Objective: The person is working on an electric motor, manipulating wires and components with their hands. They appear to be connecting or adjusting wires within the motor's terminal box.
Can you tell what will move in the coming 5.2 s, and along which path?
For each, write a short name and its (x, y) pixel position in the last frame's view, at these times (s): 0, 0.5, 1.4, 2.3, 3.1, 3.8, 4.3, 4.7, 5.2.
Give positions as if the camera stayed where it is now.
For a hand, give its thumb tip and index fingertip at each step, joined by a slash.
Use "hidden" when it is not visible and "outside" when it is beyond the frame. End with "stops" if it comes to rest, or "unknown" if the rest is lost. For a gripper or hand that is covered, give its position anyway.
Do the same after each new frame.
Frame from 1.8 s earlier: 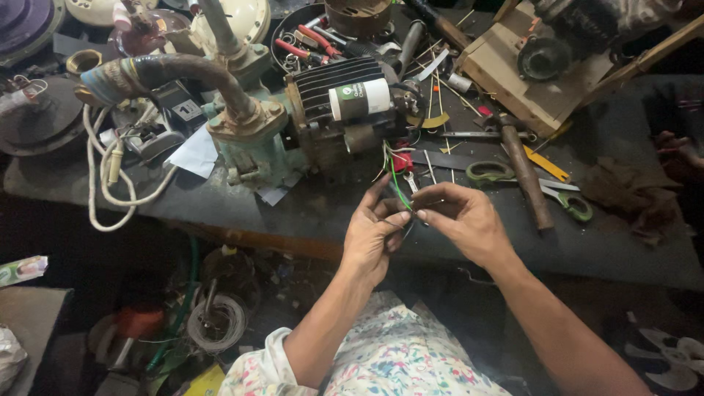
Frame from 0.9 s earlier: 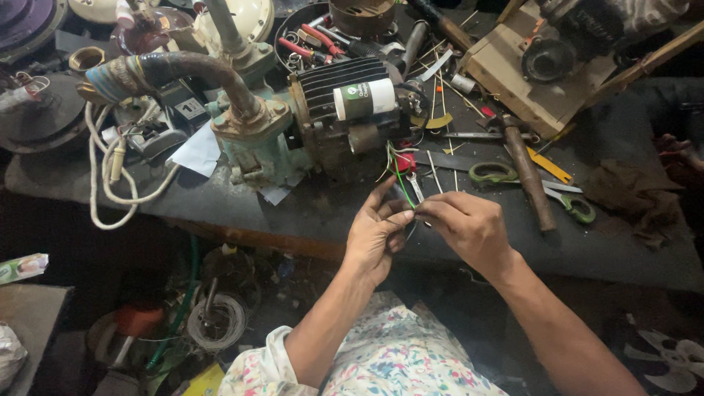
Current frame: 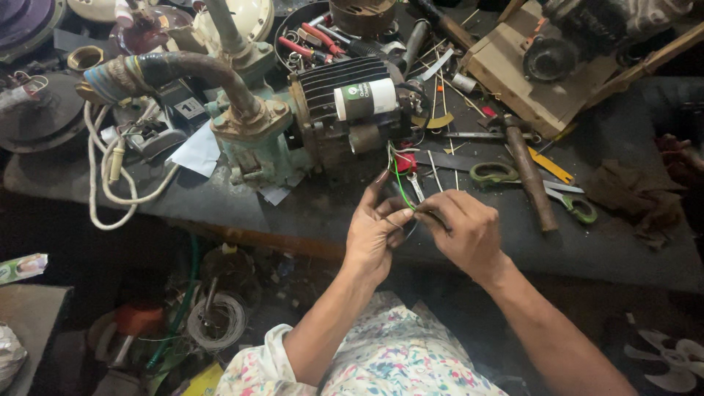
left hand: (410, 214)/(388, 172) (408, 215)/(372, 163) (407, 215)/(374, 160) (404, 216)/(370, 163) (405, 216)/(371, 162) (386, 203)/(391, 195) (389, 206)/(394, 198) (390, 188)/(391, 174) (389, 182)/(396, 179)
right hand: (418, 214)/(427, 206) (423, 211)/(417, 220) (414, 214)/(413, 220) (414, 218)/(417, 212) (416, 219)/(416, 213) (410, 223)/(421, 206) (407, 201)/(408, 192) (404, 177)/(403, 166) (403, 177)/(402, 163)

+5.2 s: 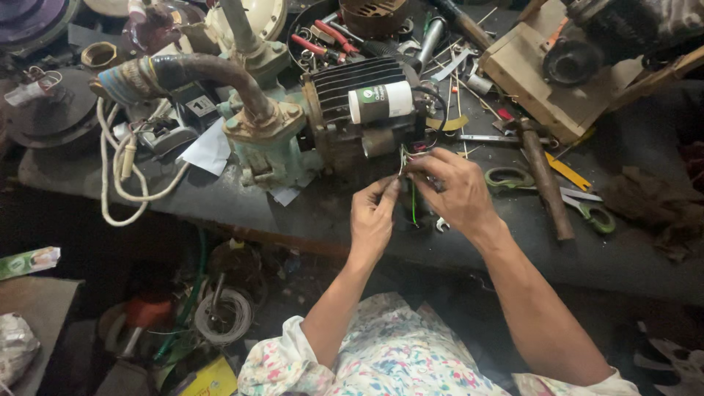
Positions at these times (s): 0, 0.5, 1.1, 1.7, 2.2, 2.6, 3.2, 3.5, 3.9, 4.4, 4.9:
left hand: (397, 182)/(405, 178) (400, 179)/(403, 171) (401, 178)/(403, 168) (402, 180)/(406, 169) (399, 179)/(404, 168) (397, 175)/(400, 164) stops
right hand: (412, 178)/(411, 163) (410, 177)/(410, 168) (415, 177)/(418, 166) (413, 175)/(416, 166) (412, 171)/(423, 165) (413, 164)/(410, 171) (427, 174)/(418, 162) (422, 173)/(418, 163) (412, 161)/(413, 162) (413, 172)/(416, 160) (416, 169)/(420, 153)

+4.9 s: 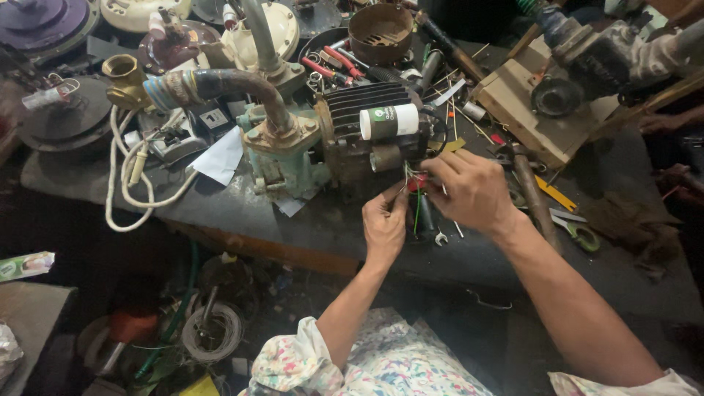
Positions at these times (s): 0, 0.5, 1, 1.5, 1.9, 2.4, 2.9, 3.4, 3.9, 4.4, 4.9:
white lead wire: (406, 181) (407, 182) (406, 183) (407, 181) (406, 182) (406, 182) (404, 181) (398, 177) (401, 176) (395, 179) (388, 185)
black cylindrical capacitor: (426, 215) (426, 215) (426, 215) (426, 215) (426, 215) (426, 215) (426, 215) (426, 215) (426, 215) (447, 218) (450, 217)
left hand: (406, 189)/(410, 178) (406, 189)/(411, 180) (407, 188)/(409, 179) (407, 190)/(413, 179) (407, 190)/(409, 178) (405, 189)/(412, 179) (404, 191)/(408, 181) (389, 184)/(394, 202) (392, 186)/(378, 204) (387, 192)/(373, 209) (377, 197)/(374, 211)
right hand: (426, 184)/(430, 169) (422, 183)/(419, 181) (428, 187)/(425, 174) (430, 178)/(432, 167) (424, 183)/(423, 174) (422, 174)/(432, 174) (428, 190)/(417, 182) (420, 184)/(423, 162) (424, 231)/(437, 203) (437, 231)/(444, 213) (444, 210)/(446, 194)

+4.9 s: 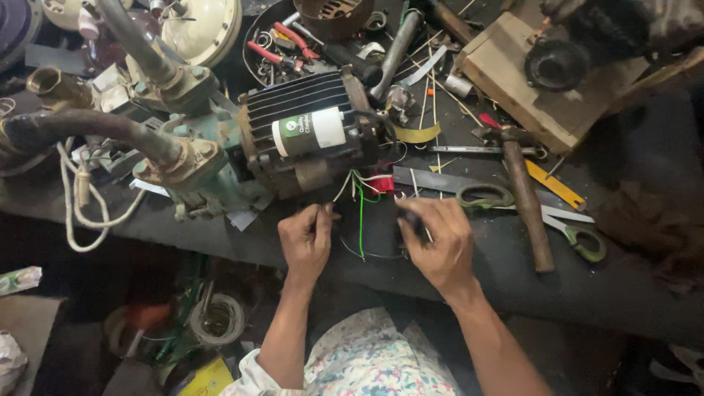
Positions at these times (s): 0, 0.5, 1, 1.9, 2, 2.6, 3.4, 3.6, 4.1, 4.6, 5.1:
left hand: (327, 204)/(328, 219) (327, 206)/(330, 219) (330, 208)/(327, 225) (336, 216)/(335, 204) (332, 210)/(334, 201) (335, 203)/(335, 187) (354, 187)/(349, 174) (356, 187)/(350, 176) (357, 188)/(354, 173) (352, 194)/(353, 171) (350, 209)/(339, 195)
right hand: (403, 220)/(402, 202) (390, 199)/(396, 188) (413, 188)/(418, 178) (404, 188)/(406, 176) (404, 189)/(407, 175) (402, 199)/(407, 187) (409, 186)/(412, 172) (408, 186)/(411, 171) (407, 184)/(410, 170) (409, 182)/(409, 167) (406, 181)/(403, 170)

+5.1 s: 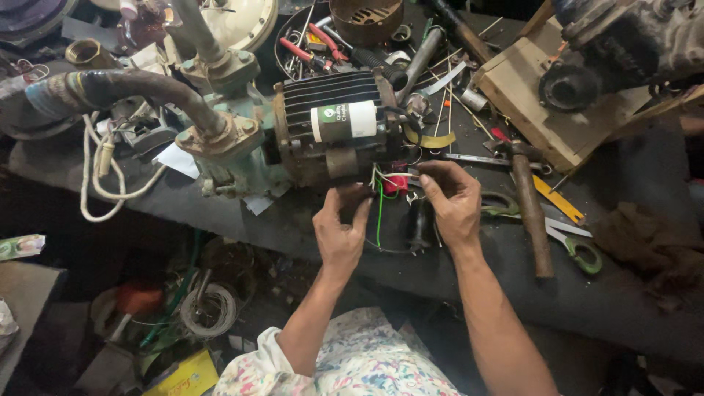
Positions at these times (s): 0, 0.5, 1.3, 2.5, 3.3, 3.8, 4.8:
white lead wire: (401, 174) (401, 175) (385, 179) (378, 180) (378, 179) (378, 179) (391, 177)
right hand: (422, 178)/(419, 168) (421, 179)/(418, 171) (378, 202)/(379, 189) (380, 196)/(378, 186) (373, 203)/(378, 190) (383, 194)/(385, 183) (416, 191)/(411, 181)

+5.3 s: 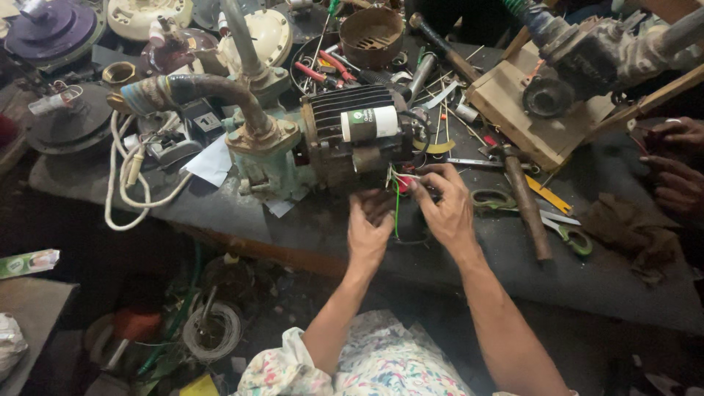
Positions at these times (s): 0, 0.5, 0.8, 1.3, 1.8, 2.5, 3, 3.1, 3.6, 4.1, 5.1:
right hand: (412, 184)/(418, 180) (410, 191)/(417, 187) (407, 193)/(411, 187) (412, 191)/(417, 183) (406, 195)/(412, 186) (408, 198)/(407, 191) (406, 194)/(412, 187) (406, 194)/(413, 187) (403, 198)/(411, 186) (413, 193)/(417, 187) (403, 197)/(415, 184)

